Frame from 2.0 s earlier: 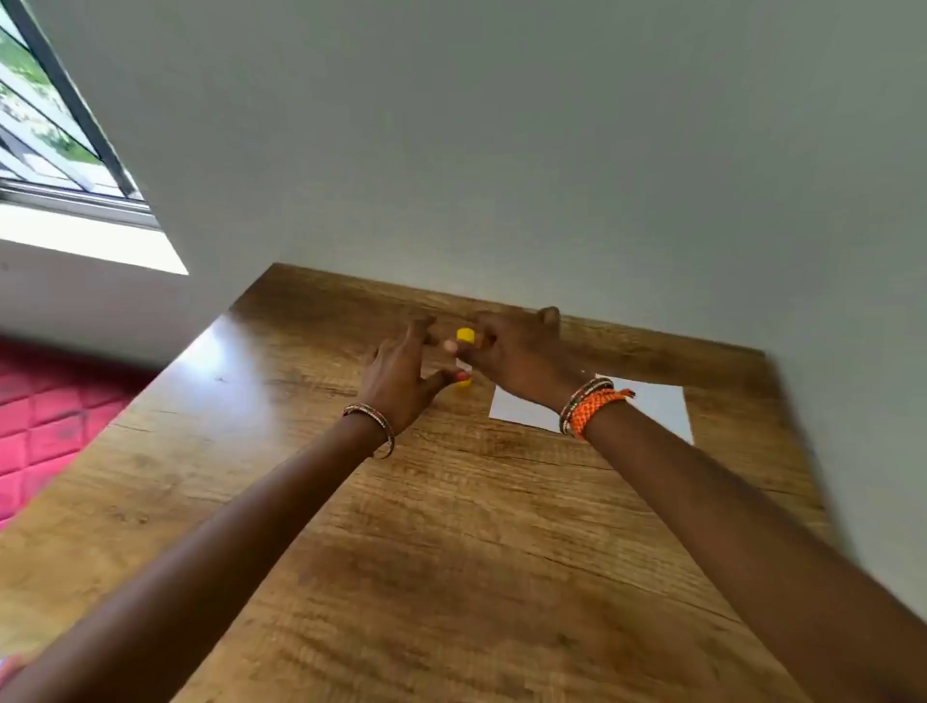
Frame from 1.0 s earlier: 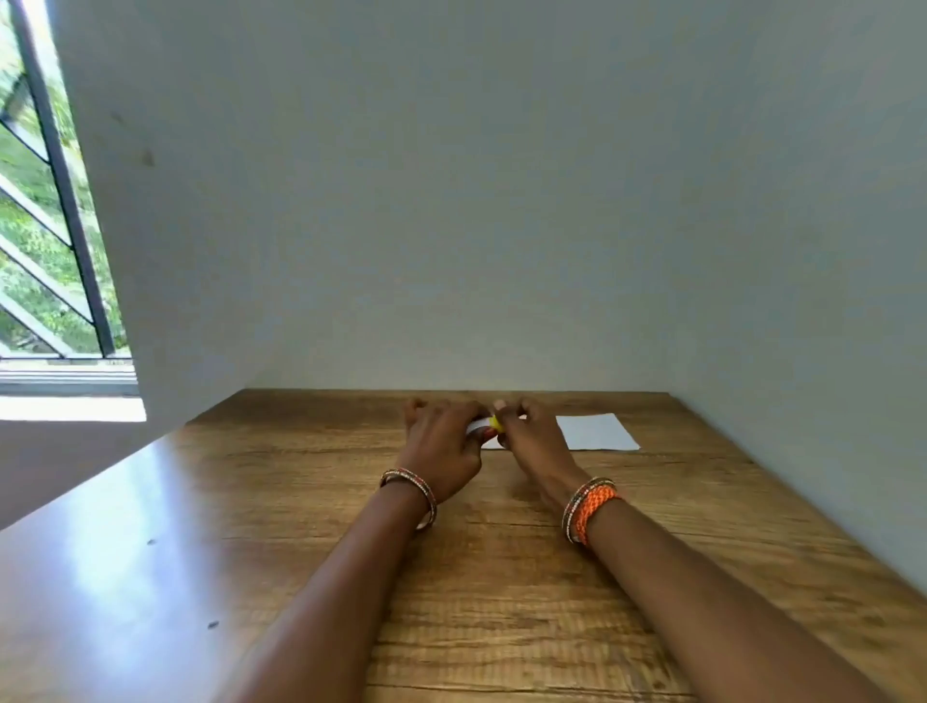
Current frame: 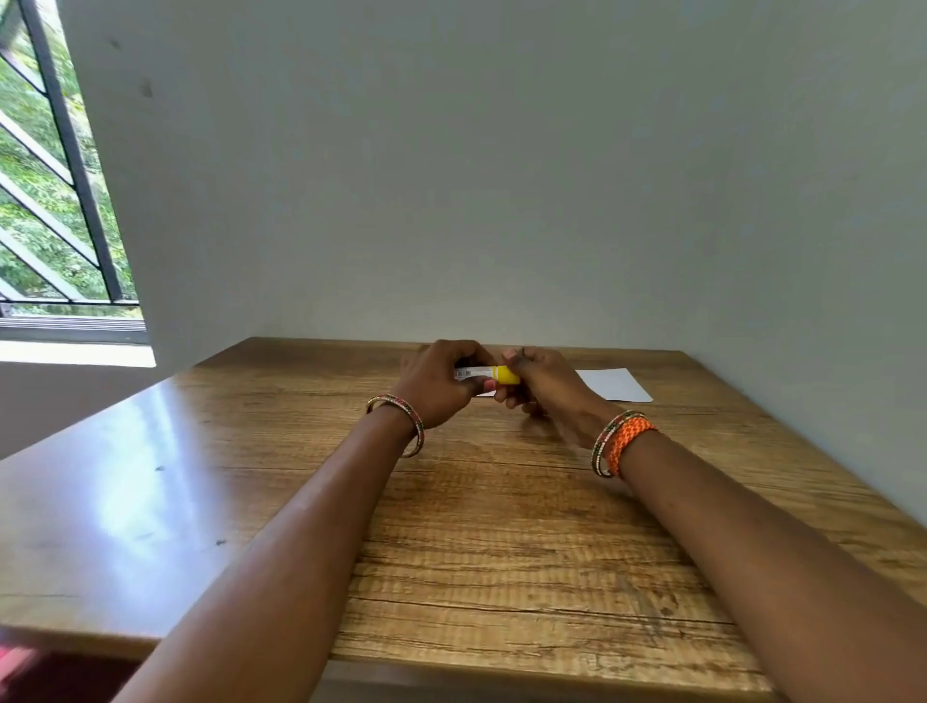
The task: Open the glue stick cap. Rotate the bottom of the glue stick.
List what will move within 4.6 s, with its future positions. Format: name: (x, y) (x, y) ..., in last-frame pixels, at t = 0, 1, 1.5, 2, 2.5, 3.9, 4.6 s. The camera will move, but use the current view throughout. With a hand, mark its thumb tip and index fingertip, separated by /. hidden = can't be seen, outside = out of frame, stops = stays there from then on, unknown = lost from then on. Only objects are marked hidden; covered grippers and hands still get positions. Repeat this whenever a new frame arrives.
white glue stick with yellow base: (474, 374) (418, 356) (440, 334) (463, 303) (472, 298) stops
yellow glue cap: (505, 375) (448, 397) (454, 411) stops
left hand: (494, 380)/(495, 372) (427, 343)/(425, 337) (450, 320)/(425, 301) (473, 297)/(427, 268) (467, 289)/(442, 250) (468, 285)/(459, 250) (465, 288)/(455, 252)
right hand: (505, 344)/(495, 370) (443, 405)/(449, 388) (469, 349)/(470, 324) (470, 332)/(481, 330) (504, 310)/(463, 341) (515, 294)/(475, 341) (508, 300)/(465, 339)

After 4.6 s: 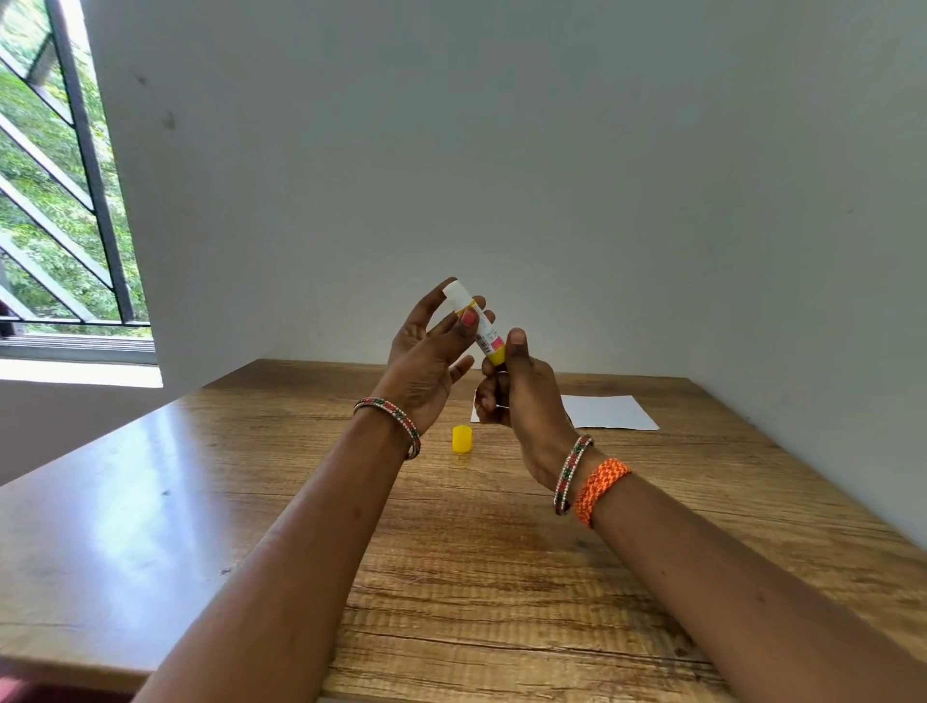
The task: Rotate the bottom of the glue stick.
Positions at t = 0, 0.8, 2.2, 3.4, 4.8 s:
left hand: (474, 317)/(464, 281) (469, 326)/(486, 323) (472, 329)/(484, 324) (462, 314)/(475, 326) (462, 306)/(474, 320)
right hand: (516, 329)/(474, 367) (478, 361)/(497, 359) (497, 338)/(483, 356) (471, 355)/(485, 344) (480, 355)/(488, 348)

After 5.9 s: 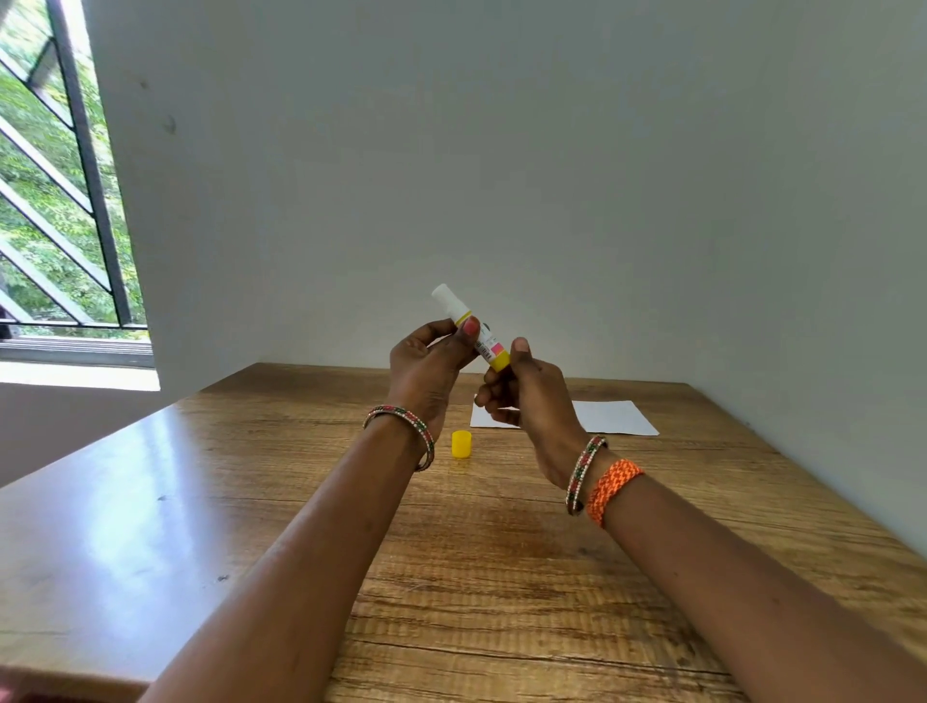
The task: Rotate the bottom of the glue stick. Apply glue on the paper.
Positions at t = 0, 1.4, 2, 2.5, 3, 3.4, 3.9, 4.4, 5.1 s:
white glue stick with yellow base: (472, 328) (616, 360) (597, 387) (581, 385) (537, 401) (529, 411) (481, 420) stops
white paper square: (495, 416) (555, 478) (492, 502) (479, 499) (510, 496) stops
left hand: (479, 325)/(477, 324) (555, 487)/(536, 469) (479, 475)/(468, 460) (453, 446)/(453, 445) (478, 496)/(444, 453) (463, 499)/(472, 477) stops
right hand: (519, 337)/(483, 376) (619, 346)/(611, 358) (600, 367)/(591, 386) (582, 366)/(574, 387) (514, 395)/(521, 404) (510, 406)/(515, 415) (456, 423)/(473, 429) stops

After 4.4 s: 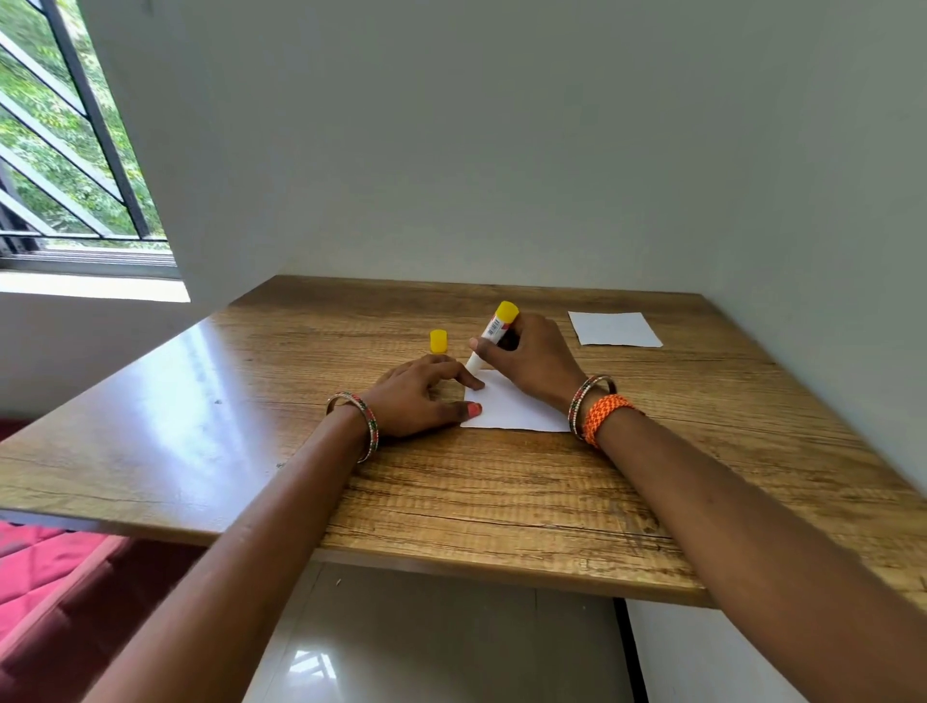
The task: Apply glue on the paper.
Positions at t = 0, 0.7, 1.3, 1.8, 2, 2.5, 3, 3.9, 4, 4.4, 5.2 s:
white glue stick with yellow base: (491, 336) (493, 337) (522, 333) (552, 335) (559, 337) (578, 306) (554, 324) (532, 332) (535, 333) (532, 332) (554, 340)
left hand: (478, 405)/(484, 385) (478, 405)/(482, 385) (477, 406)/(483, 387) (479, 404)/(483, 386) (480, 405)/(485, 386) (488, 409)/(475, 390) (504, 407)/(516, 385) stops
right hand: (468, 338)/(486, 342) (471, 338)/(488, 341) (500, 339)/(517, 331) (530, 339)/(547, 330) (537, 339)/(555, 332) (557, 305)/(570, 313) (534, 327)/(545, 324) (516, 330)/(533, 333) (517, 334)/(535, 333) (515, 330)/(529, 331) (530, 339)/(549, 337)

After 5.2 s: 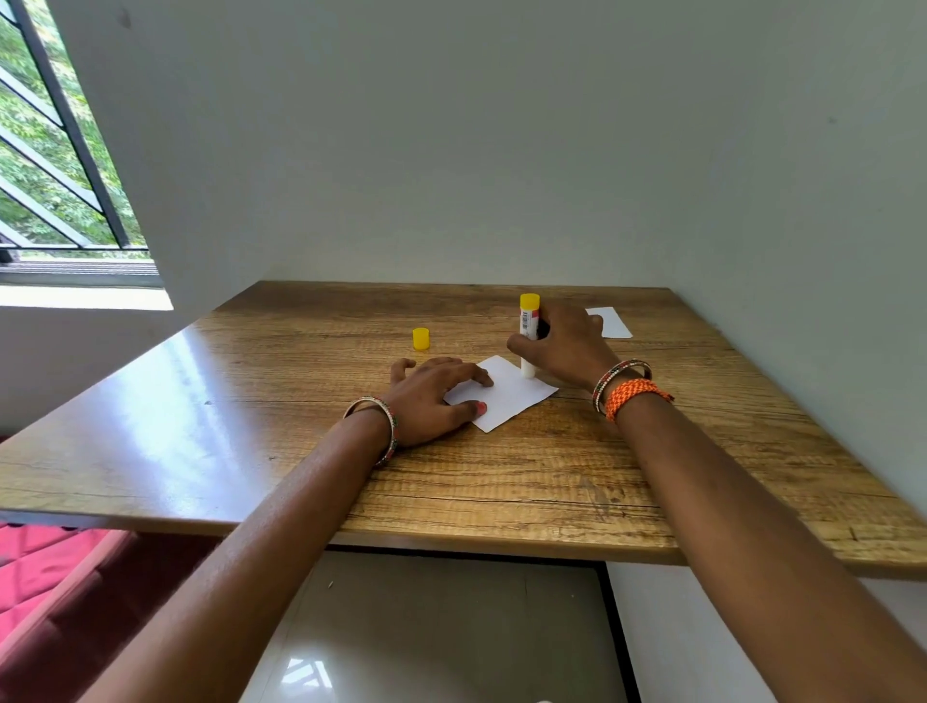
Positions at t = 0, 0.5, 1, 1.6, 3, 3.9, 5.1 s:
white glue stick with yellow base: (529, 333) (543, 340) (539, 332) (545, 346) (523, 338) (528, 359) (555, 347)
white paper square: (501, 393) (501, 393) (501, 393) (502, 393) (496, 407) stops
right hand: (506, 332)/(524, 331) (517, 340)/(536, 340) (519, 336)/(531, 335) (516, 346)/(532, 348) (500, 340)/(519, 331) (501, 356)/(518, 356) (535, 342)/(542, 349)

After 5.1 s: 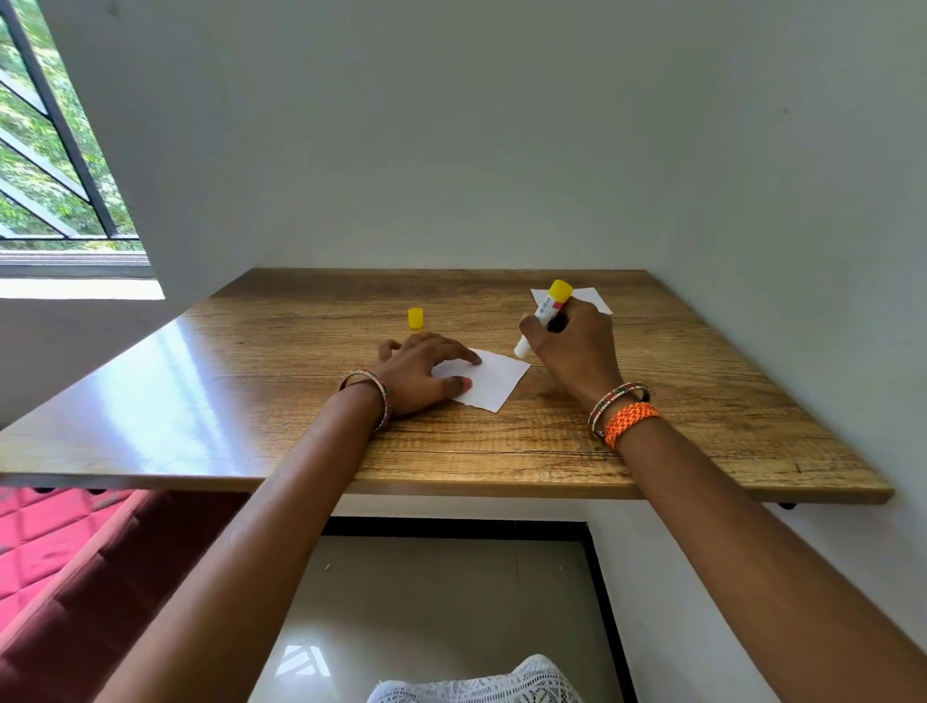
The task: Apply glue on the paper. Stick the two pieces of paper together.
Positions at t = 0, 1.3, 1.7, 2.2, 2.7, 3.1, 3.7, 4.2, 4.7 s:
white glue stick with yellow base: (542, 317) (517, 355) (546, 301) (497, 281) (471, 295) stops
white paper square: (582, 299) (582, 299) (582, 299) (582, 299) (582, 299) (582, 299) (566, 291) (583, 271) (537, 332)
left hand: (469, 378)/(480, 358) (481, 377)/(485, 354) (479, 373)/(486, 357) (421, 305)/(427, 304) (419, 286)/(433, 287) (430, 293)/(437, 289) (438, 286)/(442, 294) (470, 299)/(479, 319) (460, 333)/(464, 342)
right hand: (523, 314)/(530, 321) (488, 352)/(504, 362) (530, 304)/(524, 292) (488, 296)/(488, 287) (455, 311)/(468, 294) (553, 270)/(557, 269) (585, 298)/(603, 304) (580, 295)/(618, 254) (536, 336)/(522, 324)

